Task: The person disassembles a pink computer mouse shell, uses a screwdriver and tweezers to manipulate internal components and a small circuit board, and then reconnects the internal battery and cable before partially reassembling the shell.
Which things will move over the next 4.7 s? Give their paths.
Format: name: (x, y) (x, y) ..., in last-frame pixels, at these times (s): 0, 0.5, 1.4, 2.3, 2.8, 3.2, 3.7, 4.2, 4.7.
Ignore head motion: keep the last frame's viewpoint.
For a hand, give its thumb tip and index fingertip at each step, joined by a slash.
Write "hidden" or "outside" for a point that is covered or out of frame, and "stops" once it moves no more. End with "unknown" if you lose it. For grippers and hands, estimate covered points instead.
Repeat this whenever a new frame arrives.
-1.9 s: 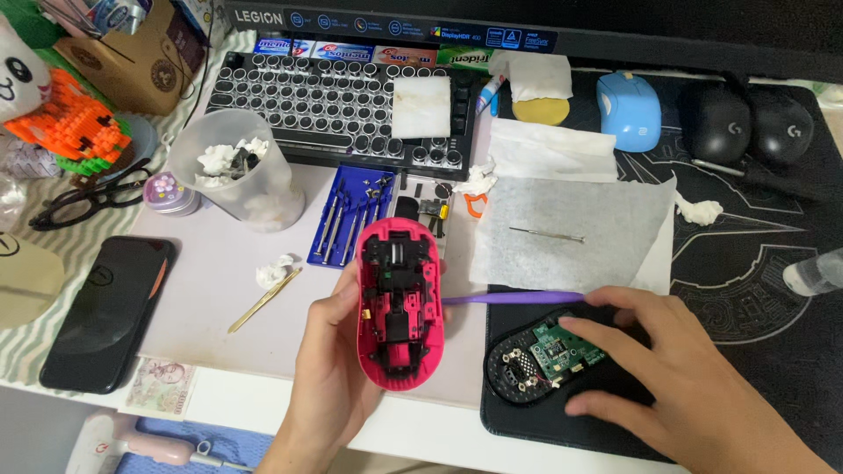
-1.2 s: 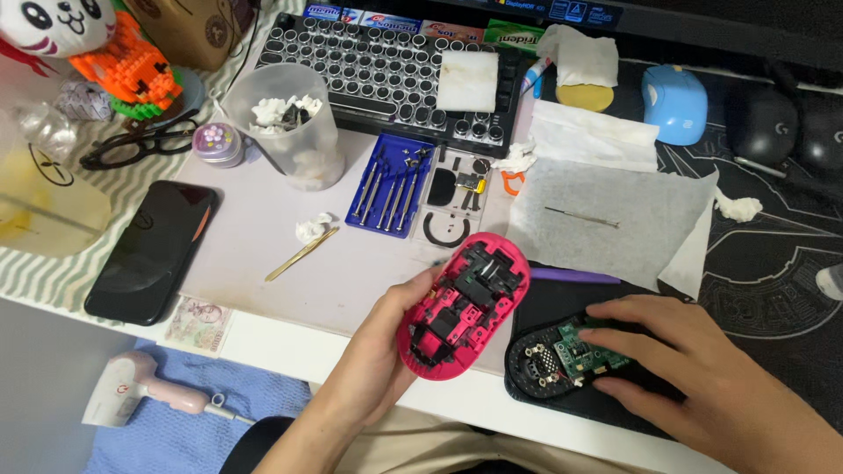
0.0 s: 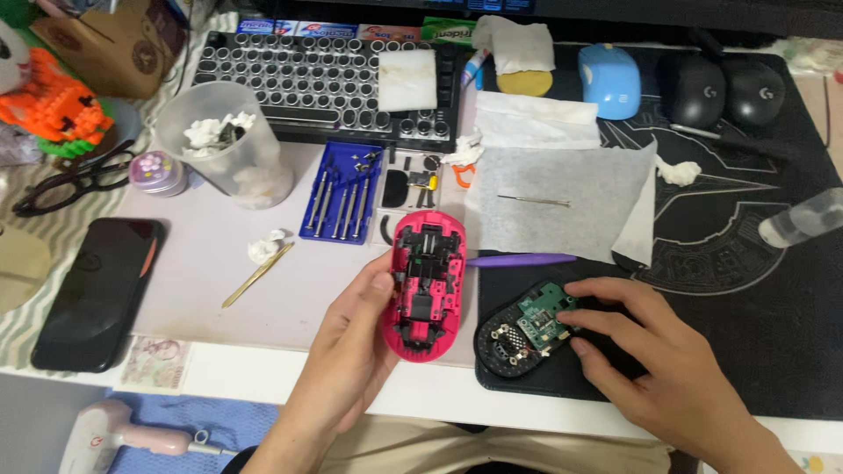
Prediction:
pink mouse top shell: (424, 286) (397, 289) (377, 299) (366, 280) (352, 283) (333, 279) (338, 265) (347, 268) (350, 266)
small battery with yellow tape and wire: (423, 180) (423, 180) (423, 180) (423, 180) (423, 180) (423, 180) (422, 181) (454, 222) (424, 276)
left hand: (385, 275)/(416, 247) (357, 273)/(404, 250) (380, 290)/(383, 260) (325, 288)/(364, 239) (359, 290)/(360, 246) (345, 281)/(339, 244) (315, 304)/(328, 234) (321, 313)/(341, 234) (331, 316)/(338, 229)
right hand: (578, 343)/(561, 315) (583, 342)/(566, 312) (651, 294)/(636, 290) (628, 290)/(610, 297) (647, 302)/(634, 301) (479, 186)/(467, 178) (418, 189)/(421, 181) (457, 245)/(464, 223) (432, 279)/(423, 273)

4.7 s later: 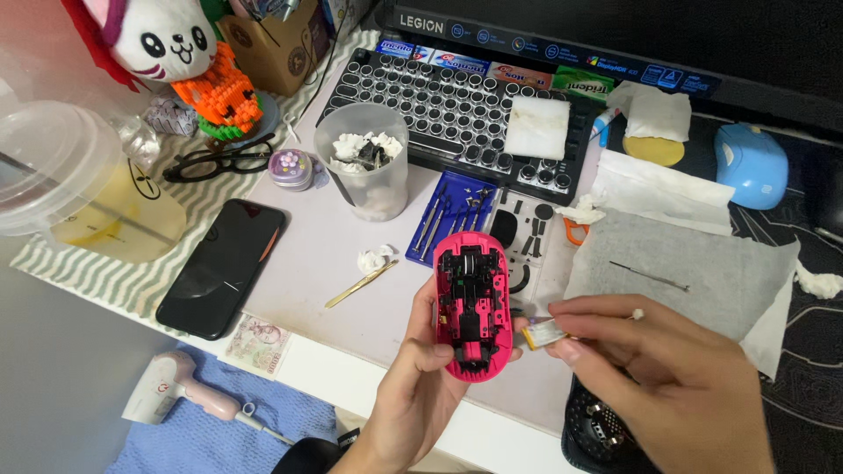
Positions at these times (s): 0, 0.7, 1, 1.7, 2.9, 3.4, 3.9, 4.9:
pink mouse top shell: (473, 305) (480, 311) (483, 314) (478, 313) (464, 310) (468, 311) (472, 314) (507, 312)
black mouse base with green circuit board: (613, 424) (613, 424) (613, 424) (613, 424) (613, 424) (613, 424) (613, 424) (652, 408)
small battery with yellow tape and wire: (544, 333) (493, 338) (484, 343) (478, 340) (467, 334) (471, 336) (475, 340) (499, 338)
left hand: (450, 352)/(463, 264) (466, 381)/(471, 276) (475, 383)/(474, 276) (473, 337)/(464, 275) (467, 328)/(467, 284) (470, 328)/(470, 283) (486, 338)/(473, 281) (475, 320)/(511, 277)
right hand: (559, 342)/(551, 333) (511, 354)/(522, 319) (496, 358)/(499, 330) (516, 379)/(524, 376) (541, 384)/(544, 384) (635, 365)/(642, 364) (687, 352)/(694, 346) (681, 449)/(667, 393)

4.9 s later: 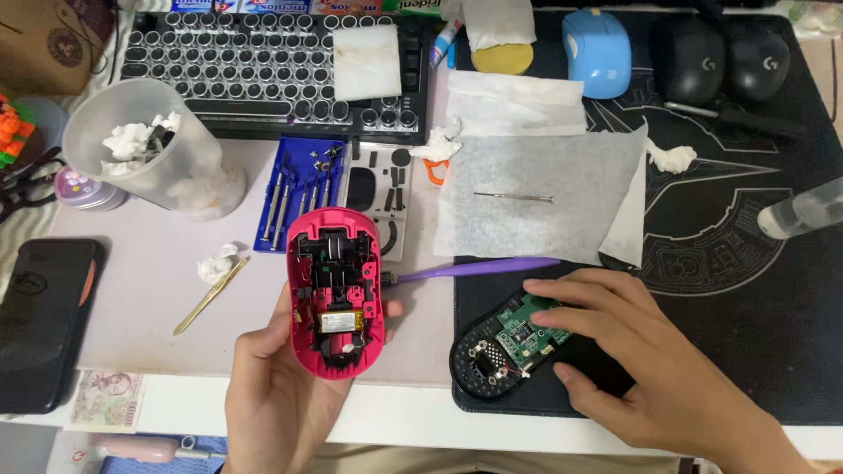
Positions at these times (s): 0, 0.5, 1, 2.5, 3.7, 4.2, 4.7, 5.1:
black mouse base with green circuit board: (516, 341) (513, 342) (518, 356) (542, 353) (512, 336) stops
right hand: (556, 369)/(530, 320) (554, 365)/(533, 317) (558, 373)/(548, 327) (599, 346)/(578, 320) (561, 382)/(575, 334) (561, 381)/(573, 335) (566, 373)/(570, 345) (563, 372)/(566, 356)

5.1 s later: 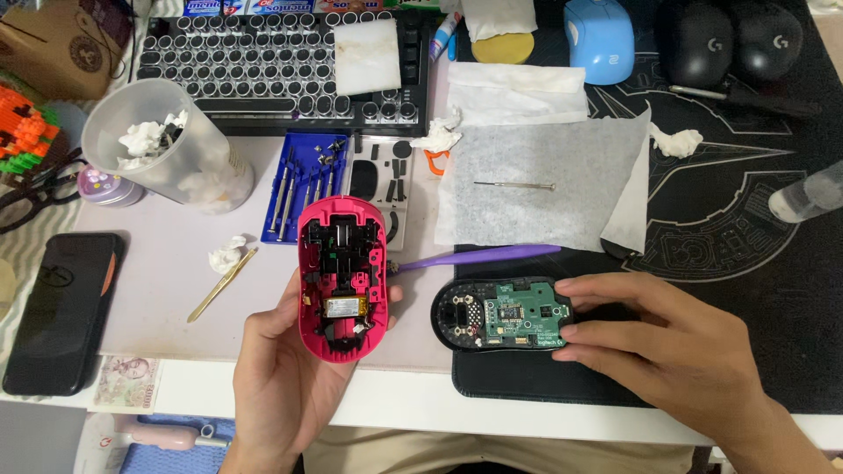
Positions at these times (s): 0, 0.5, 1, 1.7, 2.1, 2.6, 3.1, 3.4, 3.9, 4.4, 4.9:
pink mouse top shell: (342, 279) (343, 279) (340, 281) (345, 291) (346, 290) (381, 299) (419, 315) (429, 304) (482, 276) (489, 246) (465, 249)
black mouse base with green circuit board: (503, 315) (501, 315) (486, 322) (488, 328) (489, 327) (472, 333) (485, 326) (479, 335) stops
small battery with yellow tape and wire: (345, 307) (346, 307) (341, 310) (358, 318) (339, 318) (378, 327) (416, 342) hidden hidden hidden hidden
left hand: (299, 301)/(348, 238) (299, 302)/(347, 243) (290, 302)/(345, 243) (327, 324)/(351, 254) (297, 307)/(334, 247) (345, 308)/(369, 259) (383, 322)/(399, 265) (408, 325)/(402, 255) (465, 301)/(451, 227) (476, 274)/(458, 203) (457, 275)/(437, 209)
right hand: (562, 356)/(564, 340) (564, 352)/(563, 338) (552, 352)/(548, 335) (559, 335)/(533, 304) (528, 365)/(525, 304) (545, 316)/(521, 319) (549, 322)/(519, 300) (555, 315)/(525, 297) (516, 345)/(510, 330) (527, 321)/(505, 298) (542, 307)/(530, 294)

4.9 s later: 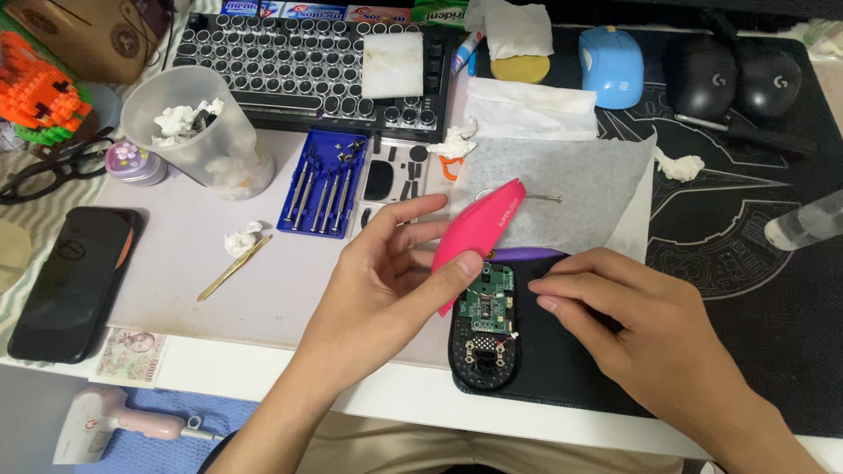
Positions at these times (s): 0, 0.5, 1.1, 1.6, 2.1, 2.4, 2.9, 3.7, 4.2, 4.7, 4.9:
pink mouse top shell: (477, 241) (518, 239) (529, 218) (527, 220) (518, 221) (508, 227) (503, 235) stops
left hand: (469, 263)/(452, 204) (498, 273)/(481, 196) (517, 240)/(501, 175) (513, 239)/(501, 180) (507, 241)/(493, 183) (492, 252)/(483, 189) (478, 269)/(475, 199) (473, 270)/(468, 200) (477, 278)/(466, 200) stops
right hand: (545, 305)/(534, 291) (520, 303)/(497, 302) (512, 293)/(510, 294) (513, 296)/(501, 288) (510, 302)/(502, 296) (513, 304)/(508, 299) (522, 305)/(515, 301) stops

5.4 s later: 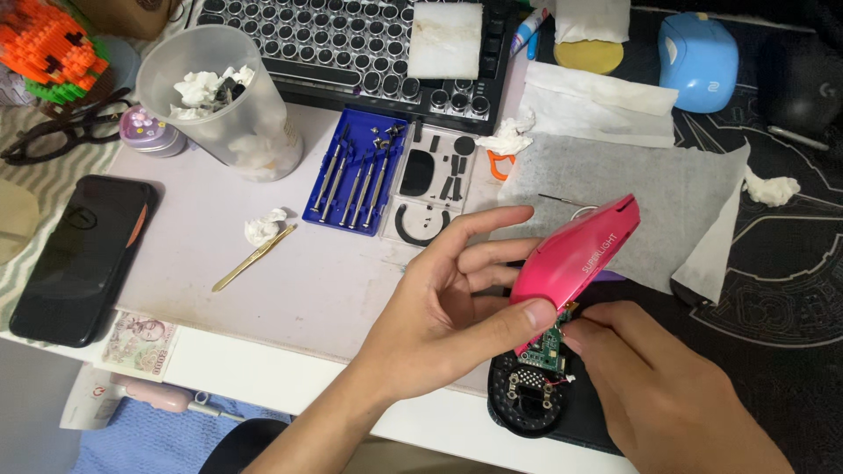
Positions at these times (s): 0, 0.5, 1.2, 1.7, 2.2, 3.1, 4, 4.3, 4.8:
pink mouse top shell: (574, 267) (573, 270) (574, 274) (575, 274) (573, 276) (575, 280) (556, 270) (506, 268) (425, 309)
black mouse base with green circuit board: (533, 366) (533, 366) (533, 366) (533, 366) (533, 366) (533, 366) (533, 366) (533, 366) (516, 345)
small battery with yellow tape and wire: hidden hidden hidden hidden hidden hidden (540, 299) (498, 314) (432, 338)
left hand: (543, 319)/(531, 219) (541, 318)/(529, 219) (541, 317)/(531, 216) (541, 319)/(533, 217) (541, 321)/(532, 220) (544, 326)/(532, 222) (518, 292)/(526, 213) (506, 308)/(491, 229) (424, 372)/(401, 265)
right hand: (589, 345)/(564, 328) (577, 342)/(566, 330) (571, 336)/(561, 349) (565, 335)/(554, 346) (568, 334)/(561, 342) (568, 338)/(558, 343) (559, 405)/(582, 314) (470, 436)/(568, 327) (522, 400)/(548, 357)

